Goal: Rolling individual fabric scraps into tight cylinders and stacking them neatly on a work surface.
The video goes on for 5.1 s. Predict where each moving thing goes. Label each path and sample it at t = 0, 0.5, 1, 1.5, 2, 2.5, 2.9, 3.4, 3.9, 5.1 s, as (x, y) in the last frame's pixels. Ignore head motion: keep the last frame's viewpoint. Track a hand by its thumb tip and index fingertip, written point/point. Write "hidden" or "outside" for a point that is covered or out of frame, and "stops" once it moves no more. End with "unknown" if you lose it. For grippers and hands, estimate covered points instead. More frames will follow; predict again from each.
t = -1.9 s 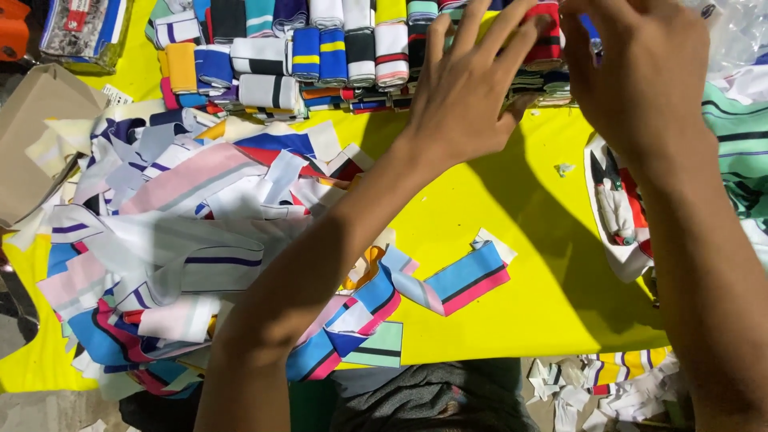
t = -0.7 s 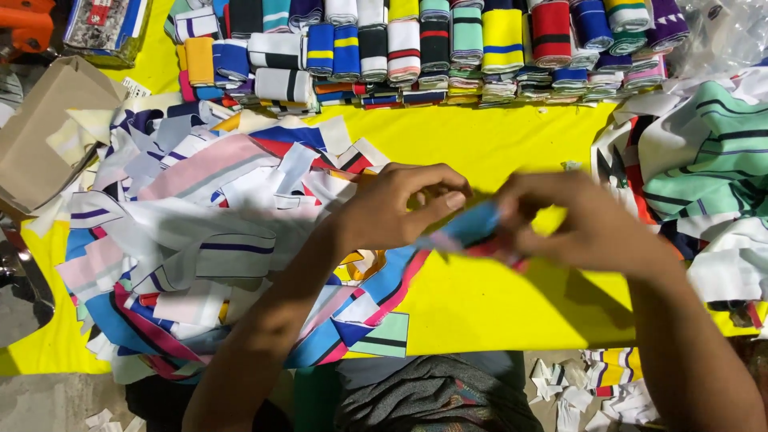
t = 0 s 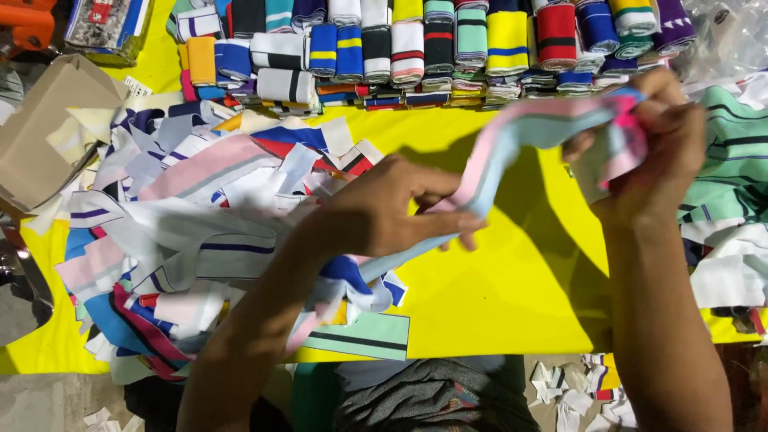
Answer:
blue, black and pink striped fabric strip: (510, 132) (651, 76) (621, 111) (517, 142) (507, 171) (475, 193) (479, 191) (468, 197) (466, 195) (462, 191)
left hand: (470, 226)/(474, 223) (662, 125)/(641, 122) (664, 105)/(649, 81) (478, 111)/(495, 91) (477, 208)/(478, 200) (440, 194)/(459, 184) (455, 221)/(455, 209) (454, 197)/(459, 154) (449, 177)/(461, 180) (442, 169)/(454, 164)
right hand: (643, 103)/(629, 114) (555, 161)/(540, 144) (654, 119)/(614, 116) (545, 142)/(527, 159) (559, 139)/(560, 156) (516, 184)/(495, 170) (514, 132)/(511, 123) (477, 178)/(453, 155) (479, 171)/(470, 149) (478, 164)/(459, 155)

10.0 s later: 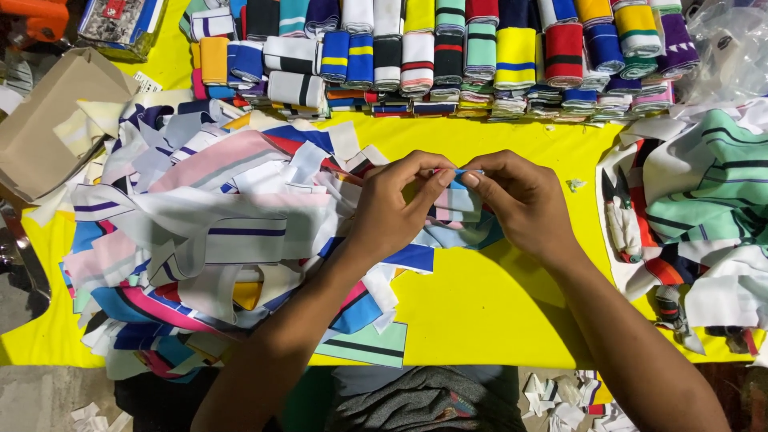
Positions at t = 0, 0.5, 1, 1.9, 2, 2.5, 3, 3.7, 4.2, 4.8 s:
left hand: (447, 177)/(452, 169) (447, 179)/(453, 170) (444, 180)/(453, 169) (454, 187)/(458, 162) (454, 187)/(458, 162) (459, 188)/(452, 160) (446, 178)/(449, 164) (450, 180)/(450, 169) (433, 177)/(450, 173) (453, 186)/(455, 159)

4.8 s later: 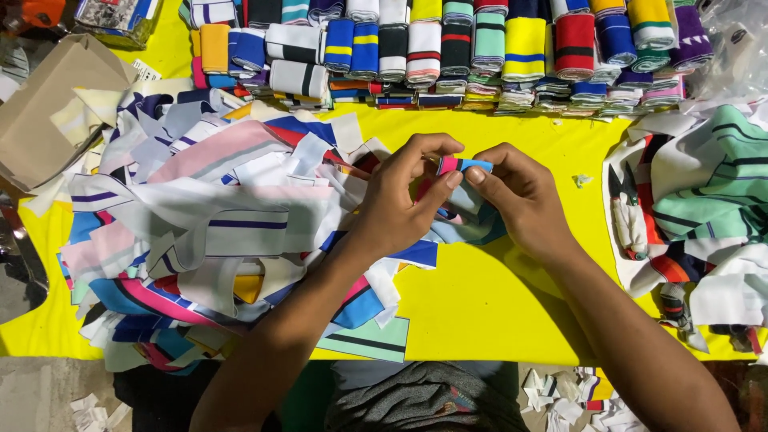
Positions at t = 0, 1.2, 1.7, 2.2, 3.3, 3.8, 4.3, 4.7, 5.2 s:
left hand: (457, 178)/(460, 150) (458, 177)/(460, 162) (450, 179)/(463, 160) (456, 181)/(464, 167) (454, 172)/(455, 160) (454, 170)/(455, 157) (452, 175)/(457, 157) (446, 170)/(458, 154) (456, 176)/(456, 147)
right hand: (479, 175)/(467, 169) (477, 180)/(471, 163) (482, 177)/(477, 159) (504, 168)/(478, 153) (483, 170)/(471, 158) (473, 180)/(465, 162) (482, 175)/(479, 155) stops

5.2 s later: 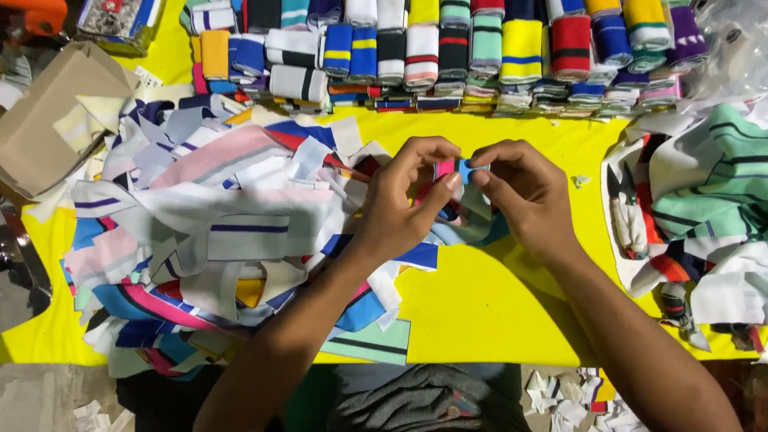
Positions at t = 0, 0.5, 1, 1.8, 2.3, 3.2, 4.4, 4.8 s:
left hand: (455, 178)/(454, 150) (454, 173)/(449, 158) (474, 193)/(453, 123) (457, 179)/(461, 162) (436, 164)/(454, 153) (452, 167)/(455, 152) (452, 180)/(455, 164) (435, 170)/(454, 170)
right hand: (482, 177)/(474, 161) (466, 182)/(461, 153) (470, 180)/(459, 159) (479, 178)/(472, 156) (491, 175)/(474, 160) (474, 175)/(471, 138) (478, 179)/(472, 159) (490, 181)/(474, 174)

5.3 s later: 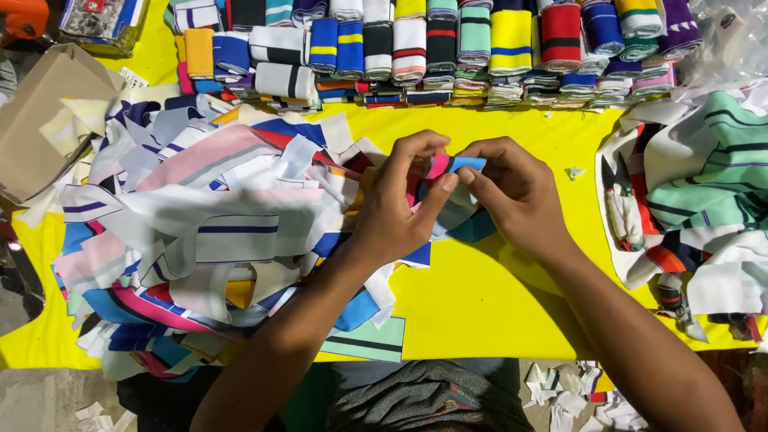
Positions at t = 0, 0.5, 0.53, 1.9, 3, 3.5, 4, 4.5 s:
left hand: (452, 182)/(445, 140) (449, 179)/(445, 152) (446, 176)/(444, 156) (445, 176)/(447, 154) (439, 172)/(441, 144) (447, 176)/(446, 158) (448, 177)/(448, 168) (441, 175)/(446, 162)
right hand: (469, 173)/(458, 151) (471, 174)/(461, 155) (471, 172)/(462, 153) (483, 164)/(462, 147) (474, 168)/(464, 142) (466, 173)/(460, 153) stops

